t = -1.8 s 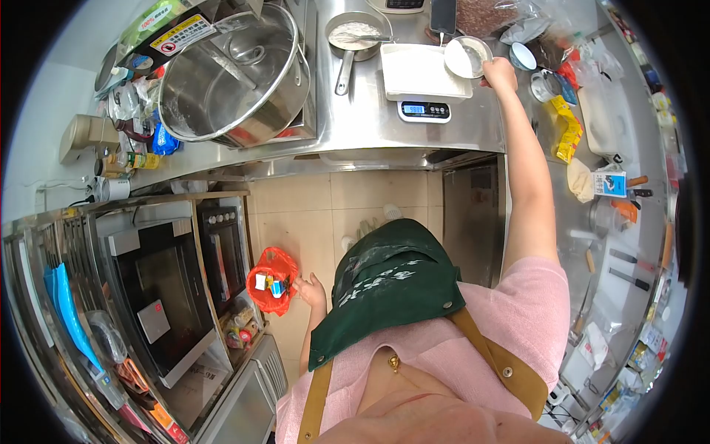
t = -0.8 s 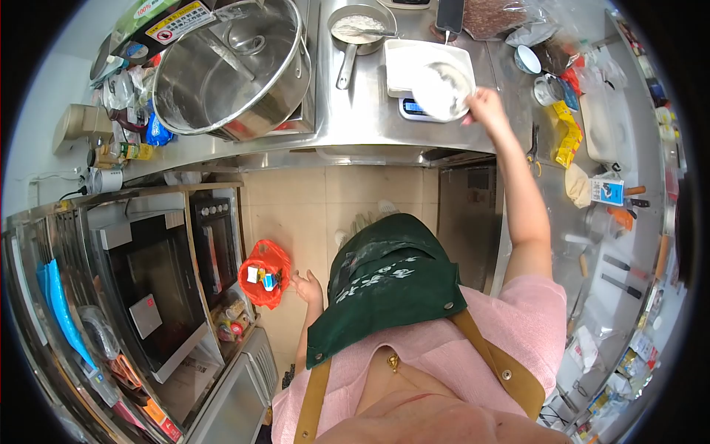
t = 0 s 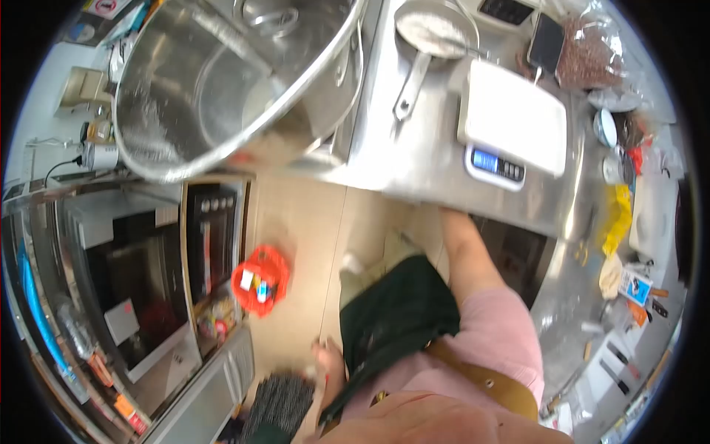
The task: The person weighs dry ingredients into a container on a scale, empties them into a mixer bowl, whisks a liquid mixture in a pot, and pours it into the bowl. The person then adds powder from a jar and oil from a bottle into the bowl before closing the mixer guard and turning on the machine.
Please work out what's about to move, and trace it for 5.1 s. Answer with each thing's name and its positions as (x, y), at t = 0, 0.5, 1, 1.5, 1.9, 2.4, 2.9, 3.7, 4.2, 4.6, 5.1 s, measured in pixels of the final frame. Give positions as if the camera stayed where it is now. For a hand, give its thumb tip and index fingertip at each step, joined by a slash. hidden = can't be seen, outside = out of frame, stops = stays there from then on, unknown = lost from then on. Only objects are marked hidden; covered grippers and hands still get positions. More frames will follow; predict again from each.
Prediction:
left hand: (329, 338)/(318, 337) (338, 340)/(326, 340) (338, 298)/(340, 295) (445, 251)/(474, 257) (427, 211)/(425, 215) (382, 238)/(371, 244) (396, 220)/(383, 223) (421, 190)/(408, 191) stops
right hand: (436, 182)/(437, 185) (437, 195)/(440, 198) (449, 269)/(449, 268) (451, 300)/(464, 263) (639, 168)/(641, 163) (649, 141)/(649, 138) (661, 145)/(660, 144) unknown

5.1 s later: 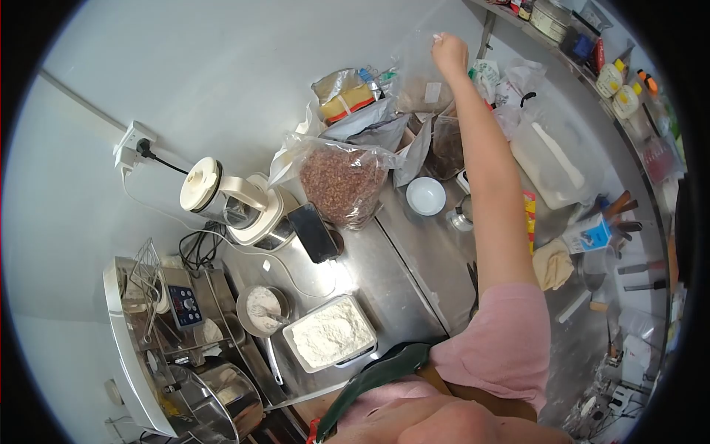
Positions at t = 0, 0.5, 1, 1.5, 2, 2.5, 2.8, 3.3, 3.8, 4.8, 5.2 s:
clear labeled bag of light brown bran: (426, 80) (423, 68) (394, 113) (366, 310) (416, 347) (418, 342) (408, 343) (433, 328) (441, 326) (406, 334) (387, 339)
left hand: (335, 382)/(333, 383) (335, 390)/(333, 390) (329, 359)/(298, 350) (363, 383)/(336, 353) (385, 412)/(377, 376) (377, 404)/(368, 372) (382, 408)/(378, 372) (381, 383)/(370, 368) (382, 377)/(369, 363) (385, 392)/(376, 363) (377, 387)/(373, 361)
right hand: (435, 39)/(435, 38) (438, 22)/(432, 20) outside/(429, 4) (366, 420)/(360, 391) (405, 412)/(411, 368) (429, 390)/(428, 375) (422, 391)/(419, 376) (437, 381)/(442, 362) (443, 381)/(446, 361) (428, 383)/(425, 363) (418, 381)/(410, 364)

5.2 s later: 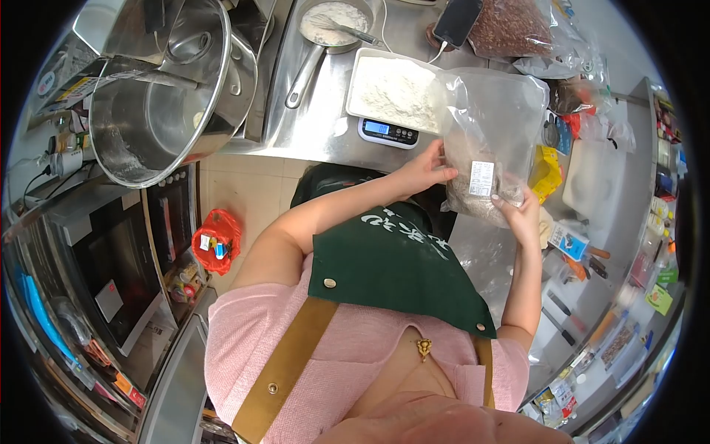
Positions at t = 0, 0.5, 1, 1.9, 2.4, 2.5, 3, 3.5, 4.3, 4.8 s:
left hand: (457, 175)/(459, 148) (462, 157)/(464, 146) (471, 147)/(476, 141) (461, 126)/(468, 131) (459, 124)/(466, 127) (458, 124)/(465, 127) (454, 121)/(468, 127) (459, 124)/(468, 129) (466, 136)/(469, 132) (452, 120)/(465, 121)

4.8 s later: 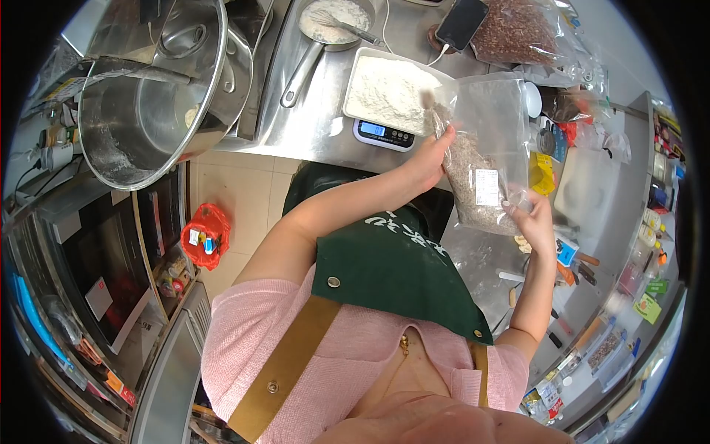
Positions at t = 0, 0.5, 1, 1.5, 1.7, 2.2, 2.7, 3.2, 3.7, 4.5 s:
left hand: (452, 128)/(464, 129) (450, 121)/(467, 126) (467, 141)/(472, 137) (455, 126)/(467, 131) (457, 128)/(464, 129) (462, 138)/(466, 134) (474, 156)/(475, 140) (460, 136)/(461, 129) (480, 170)/(483, 156) (481, 166)/(485, 155)
right hand: (508, 208)/(506, 189) (509, 209)/(507, 192) (512, 207)/(510, 190) (512, 207)/(510, 190) (513, 207)/(511, 190) (519, 204)/(513, 187) (520, 204)/(516, 187) (523, 207)/(517, 191) stops

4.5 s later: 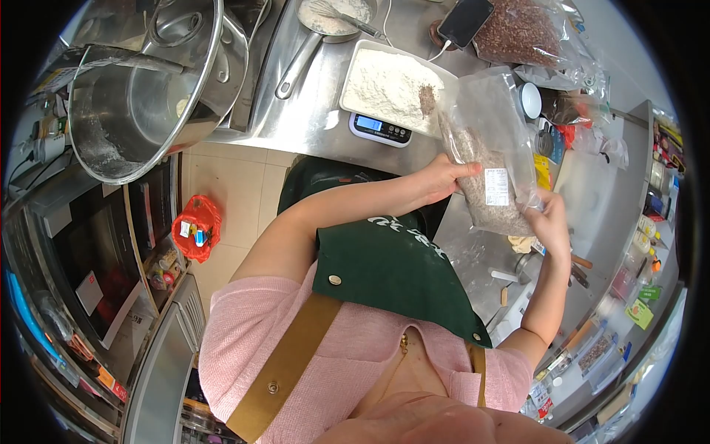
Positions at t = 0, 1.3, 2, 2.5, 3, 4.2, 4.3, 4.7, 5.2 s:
left hand: (480, 165)/(484, 155) (478, 158)/(484, 155) (472, 145)/(481, 149) stops

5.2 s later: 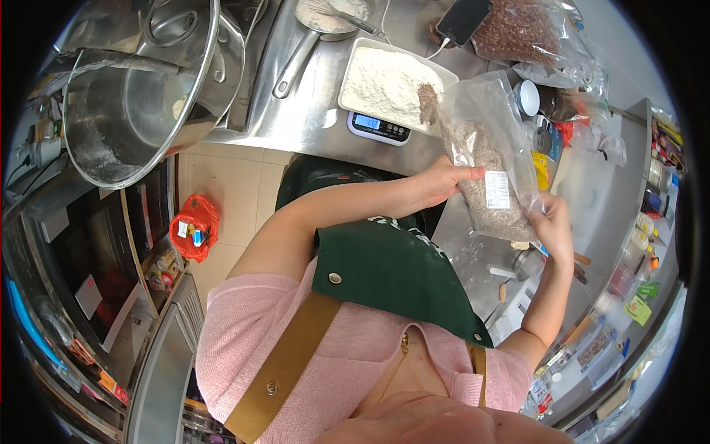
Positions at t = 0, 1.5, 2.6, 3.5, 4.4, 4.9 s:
left hand: (484, 170)/(486, 156) (478, 146)/(481, 141) (480, 148)/(480, 139) (477, 139)/(481, 139) stops

